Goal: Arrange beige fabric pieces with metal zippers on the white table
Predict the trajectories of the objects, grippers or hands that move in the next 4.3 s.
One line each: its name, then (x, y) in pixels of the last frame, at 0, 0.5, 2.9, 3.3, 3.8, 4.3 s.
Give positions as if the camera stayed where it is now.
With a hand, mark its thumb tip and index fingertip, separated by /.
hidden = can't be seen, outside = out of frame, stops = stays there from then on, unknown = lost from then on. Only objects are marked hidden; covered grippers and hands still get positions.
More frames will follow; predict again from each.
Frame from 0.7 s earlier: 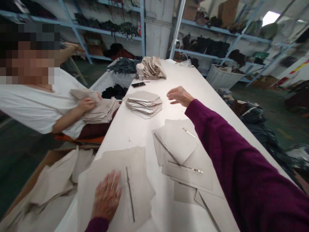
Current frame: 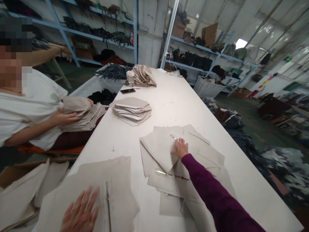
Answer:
beige fabric piece with metal zipper: (163, 147) (160, 147) outside (86, 226) stops
beige fabric piece with metal zipper: (169, 175) (169, 175) (169, 175) (169, 175) (155, 181) (162, 231)
left hand: (95, 210)/(97, 192) (93, 211)/(93, 194) outside (93, 224)/(92, 207) (91, 225)/(90, 208) (89, 223)/(84, 205)
right hand: (172, 152)/(176, 142) (172, 145)/(172, 150) (120, 203)/(120, 216) (153, 185)/(154, 177) (172, 174)/(172, 167) (160, 204)/(160, 207)

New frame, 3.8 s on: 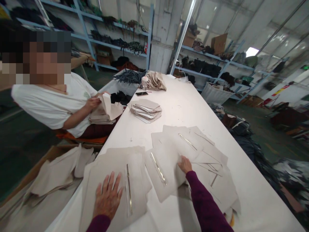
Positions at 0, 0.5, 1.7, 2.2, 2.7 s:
beige fabric piece with metal zipper: (165, 168) (178, 176) outside outside (106, 201)
left hand: (120, 188)/(121, 175) (120, 185)/(116, 173) outside unknown
right hand: (179, 163)/(179, 158) (178, 158)/(177, 165) (117, 217)/(114, 204) (125, 205)/(126, 212) (133, 177)/(136, 165)

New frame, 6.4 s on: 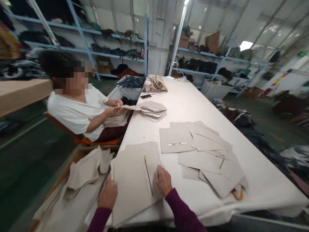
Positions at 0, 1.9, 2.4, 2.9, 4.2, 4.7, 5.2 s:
beige fabric piece with metal zipper: hidden (156, 167) (137, 188) (137, 193) (137, 156) stops
beige fabric piece with metal zipper: hidden (206, 140) (206, 140) (206, 140) (206, 140) (209, 138) (199, 134)
left hand: (117, 179)/(115, 173) (121, 174)/(129, 167) (102, 201)/(100, 189) (111, 195)/(107, 183) unknown
right hand: (157, 173)/(156, 168) (168, 150)/(165, 155) (151, 170)/(151, 177) (156, 176)/(158, 182) (190, 147)/(192, 143) (204, 135)/(204, 132) (197, 124)/(196, 126)

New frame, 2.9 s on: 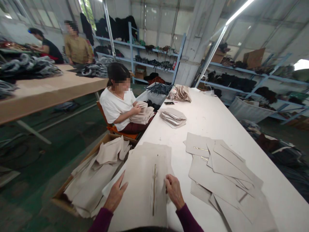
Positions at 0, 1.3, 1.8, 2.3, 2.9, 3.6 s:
beige fabric piece with metal zipper: (143, 188) (153, 164) stops
beige fabric piece with metal zipper: (226, 162) (226, 162) (230, 161) (219, 153) (171, 155) (89, 218)
right hand: (167, 177)/(167, 184) (206, 164)/(209, 160) (225, 156)/(226, 153) (219, 142)/(217, 143) (175, 132)/(170, 134) (127, 155)/(132, 146)

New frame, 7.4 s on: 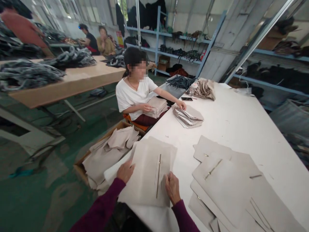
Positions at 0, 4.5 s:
beige fabric piece with metal zipper: (225, 190) (130, 179)
left hand: (134, 164)/(134, 162) (105, 194)/(104, 193)
right hand: (167, 174)/(167, 179) (154, 171)/(154, 168)

